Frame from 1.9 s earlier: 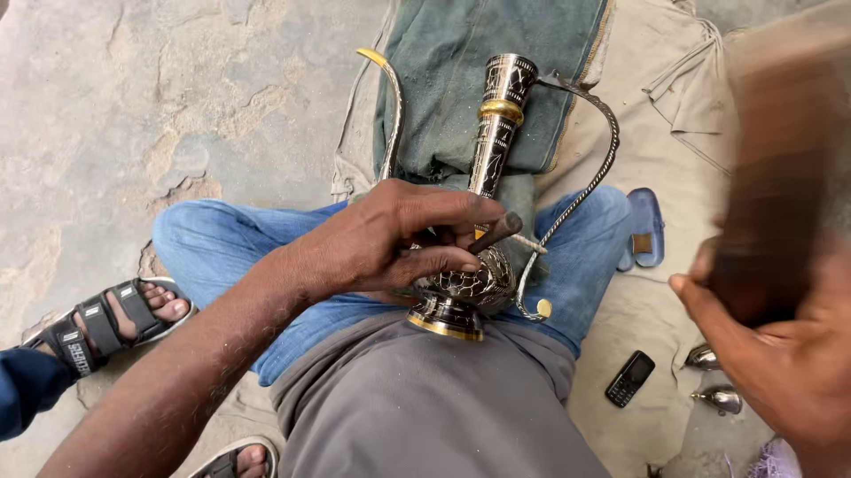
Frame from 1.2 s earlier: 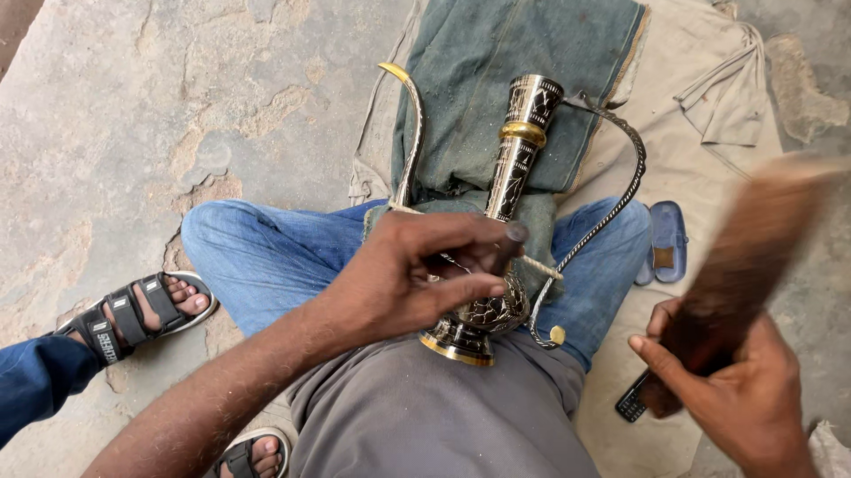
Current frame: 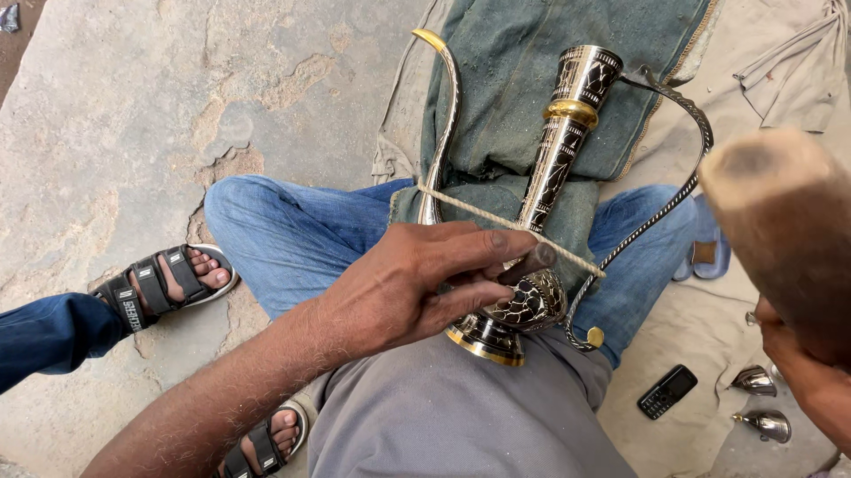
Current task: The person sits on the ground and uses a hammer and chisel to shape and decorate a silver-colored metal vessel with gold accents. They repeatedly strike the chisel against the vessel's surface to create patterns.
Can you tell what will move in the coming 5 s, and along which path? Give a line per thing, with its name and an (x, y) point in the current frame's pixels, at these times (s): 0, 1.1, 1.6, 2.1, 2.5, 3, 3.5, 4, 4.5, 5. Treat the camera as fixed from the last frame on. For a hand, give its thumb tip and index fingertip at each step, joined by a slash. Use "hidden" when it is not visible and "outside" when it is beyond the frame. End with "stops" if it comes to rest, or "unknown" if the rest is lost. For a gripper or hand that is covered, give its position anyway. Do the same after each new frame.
wooden mallet stick: (791, 252) (706, 288) outside (696, 262) (741, 306) (717, 284) outside (837, 262) (694, 286) (651, 314)
metal chisel: (521, 267) (513, 276) (524, 287) (530, 280) (516, 285) (515, 307) (469, 306) (477, 268) (489, 285) (475, 310)
left hand: (507, 301)/(533, 236) (501, 306)/(533, 247) (509, 317)/(545, 255) (509, 318)/(538, 260) (516, 326)/(528, 279) (517, 339)/(532, 299) (483, 341)/(495, 288) (484, 315)/(497, 258) (484, 327)/(510, 267) (469, 331)/(491, 302)
right hand: (754, 328)/(774, 319) (755, 320)/(748, 291) (759, 324)/(775, 289) (755, 327)/(766, 260) (772, 346)/(780, 263) (808, 357)/outside (794, 317)/outside (734, 339)/(765, 281) (787, 355)/(811, 270) (780, 374)/(795, 278)

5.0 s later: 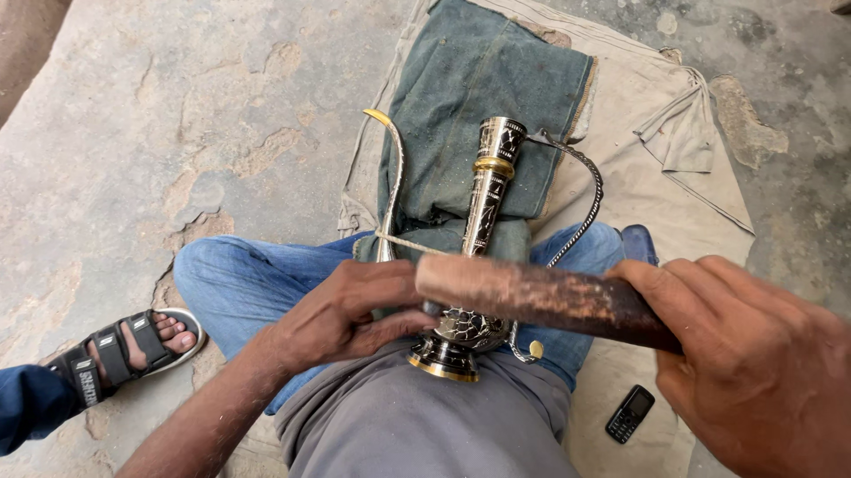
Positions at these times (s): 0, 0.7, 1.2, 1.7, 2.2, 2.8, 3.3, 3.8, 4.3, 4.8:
wooden mallet stick: (558, 300) (702, 267) (729, 355) (731, 292) (774, 295) (671, 301) (696, 299) (697, 293) (650, 317) (709, 297)
metal chisel: (425, 309) (368, 239) (517, 286) (532, 305) (529, 298) (529, 294) (527, 294) stops
left hand: (423, 327)/(437, 301) (387, 278)/(384, 253) (508, 318)/(520, 277) (522, 329)/(543, 288) (519, 324)/(542, 286) (515, 320)/(537, 282) (512, 319)/(533, 282) (513, 320)/(537, 275) stops
right hand: (650, 332)/(639, 259) (631, 332)/(650, 288) (688, 370)/(705, 309) (705, 347)/(710, 305) (701, 347)/(708, 307) (688, 337)/(692, 303) (687, 340)/(684, 303) (684, 341)/(691, 294) (681, 335)/(684, 307) (680, 332)/(685, 300)

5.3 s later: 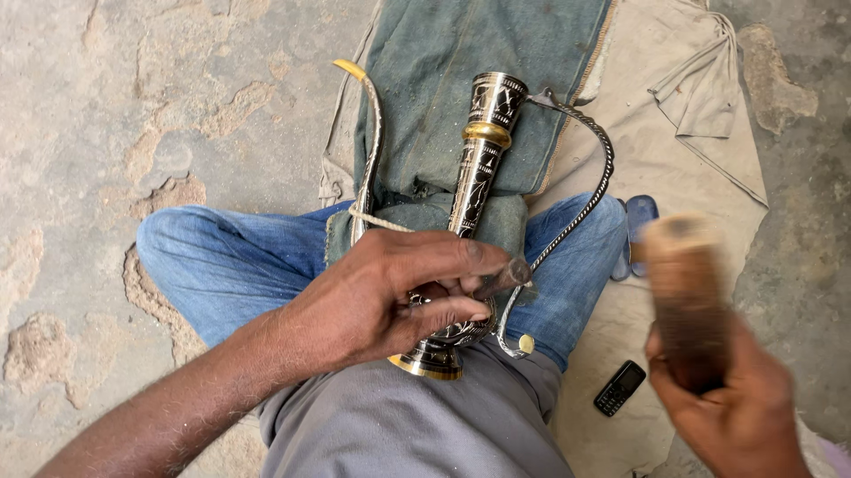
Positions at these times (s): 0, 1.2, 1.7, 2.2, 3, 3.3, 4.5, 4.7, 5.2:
wooden mallet stick: (689, 305) (663, 287) (787, 266) (692, 243) (785, 290) (774, 211) (756, 215) (769, 241) (766, 228)
metal chisel: (497, 281) (502, 284) (497, 285) (497, 266) (499, 264) (500, 261) (512, 259) stops
left hand: (485, 320)/(508, 263) (485, 318)/(517, 262) (480, 325)/(508, 264) (484, 306)/(510, 242) (478, 309)/(502, 248) (486, 304)/(511, 237) (497, 298)/(529, 239) (492, 306)/(519, 250) (490, 301)/(518, 244)
right hand: (656, 368)/(667, 316) (703, 332)/(714, 282) (700, 331)/(702, 291) (693, 319)/(710, 275) (717, 297)/(730, 289) (704, 310)/(724, 269) (689, 317)/(697, 291) (689, 316)/(700, 277) (681, 306)/(699, 260)

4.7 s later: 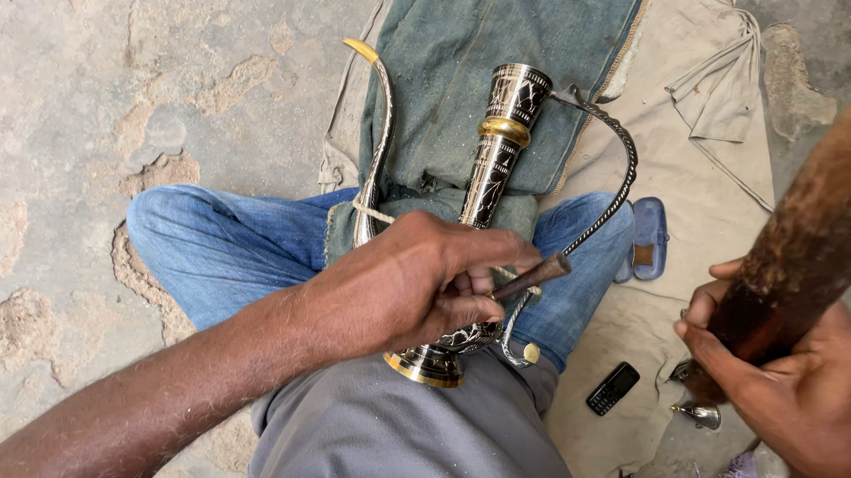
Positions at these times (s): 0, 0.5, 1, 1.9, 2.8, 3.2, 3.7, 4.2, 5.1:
wooden mallet stick: (791, 266) (792, 254) (656, 296) (797, 302) (759, 245) (822, 260) (818, 288) (807, 356) (740, 345)
metal chisel: (529, 279) (528, 281) (531, 285) (526, 279) (523, 279) (522, 277) (518, 289) (543, 286) (552, 301)
left hand: (504, 326)/(537, 269) (503, 323)/(537, 263) (496, 321)/(541, 270) (504, 316)/(540, 257) (496, 315)/(531, 262) (499, 314)/(541, 257) (491, 324)/(540, 270) (512, 326)/(533, 279) (511, 336)/(550, 295)
right hand: (699, 335)/(714, 297) (694, 327)/(717, 282) (686, 346)/(692, 294) (703, 318)/(736, 265) (705, 328)/(715, 280) (725, 319)/(749, 281) (714, 348)/(743, 303) (707, 370)/(748, 325) (691, 405)/(741, 338)

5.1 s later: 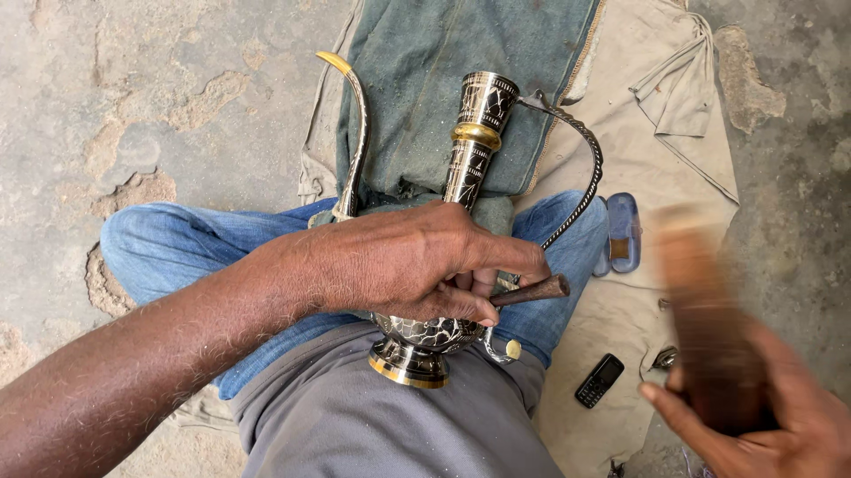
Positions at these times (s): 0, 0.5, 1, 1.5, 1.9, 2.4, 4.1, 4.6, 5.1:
wooden mallet stick: (709, 325) (742, 328) (681, 344) (705, 205) (653, 202) (733, 168) hidden hidden hidden
metal chisel: (529, 292) (533, 299) (532, 305) (470, 245) (463, 247) (328, 248) hidden (257, 125) (392, 139)
left hand: (492, 328)/(527, 286) (497, 331)/(556, 286) (509, 326)/(566, 286) (469, 297)/(473, 242) (464, 303)/(462, 248) (375, 297)/(344, 262) (236, 212)/(239, 186) (268, 155)/(270, 117) (387, 189)/(391, 167)
right hand: (669, 386)/(710, 319) (661, 395)/(690, 337) (664, 385)/(693, 339) (683, 303)/(699, 234) (681, 266)/(671, 218) (670, 257)/(688, 190) unknown

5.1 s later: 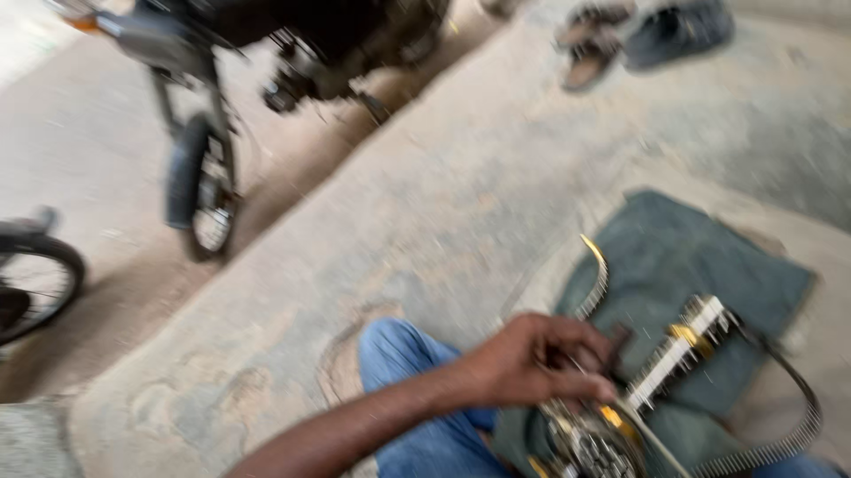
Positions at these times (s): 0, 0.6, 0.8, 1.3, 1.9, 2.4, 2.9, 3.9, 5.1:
metal chisel: (612, 353) (686, 439) (699, 457) (707, 463) (705, 470) (704, 472) outside outside outside
left hand: (600, 392)/(604, 374) (665, 475)/(714, 434) outside/(720, 455) outside/(736, 464) outside/(738, 473) outside/(745, 477) outside outside/(692, 476) outside/(677, 467)
right hand: (719, 446)/(768, 413) outside outside outside outside outside outside outside outside

